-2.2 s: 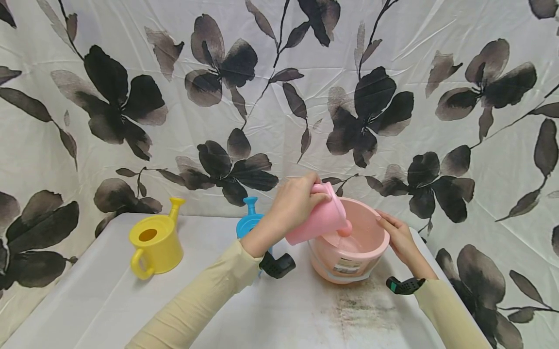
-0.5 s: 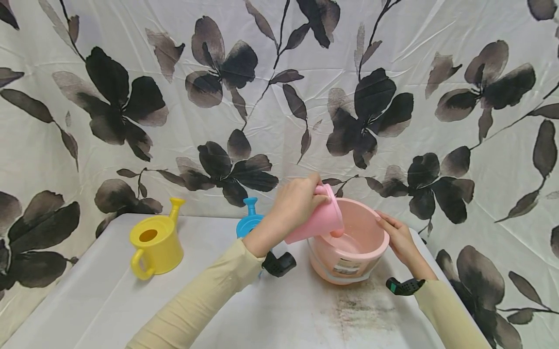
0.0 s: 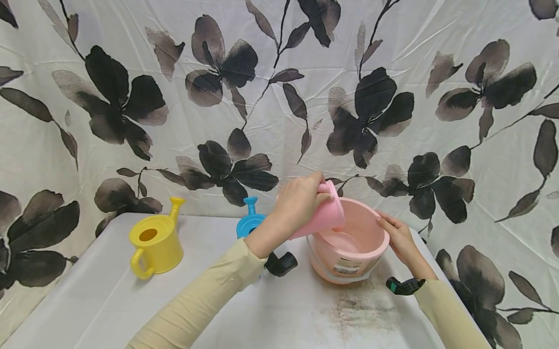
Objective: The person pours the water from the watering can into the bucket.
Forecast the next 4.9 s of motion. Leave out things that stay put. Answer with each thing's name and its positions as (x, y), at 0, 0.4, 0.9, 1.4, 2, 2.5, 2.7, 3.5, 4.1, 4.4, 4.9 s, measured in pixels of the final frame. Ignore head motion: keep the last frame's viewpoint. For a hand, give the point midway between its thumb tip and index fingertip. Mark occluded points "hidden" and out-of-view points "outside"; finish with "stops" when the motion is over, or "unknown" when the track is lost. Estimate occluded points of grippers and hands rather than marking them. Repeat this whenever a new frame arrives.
pink watering can: (316, 211) (318, 210) (318, 210) (314, 215) (307, 224) (293, 231) (280, 234) (204, 236) (200, 242) stops
left hand: (318, 194) (317, 192) (311, 191) (297, 198) (282, 209) (265, 223) (251, 229) (178, 244) (176, 244) (179, 243) (181, 250)

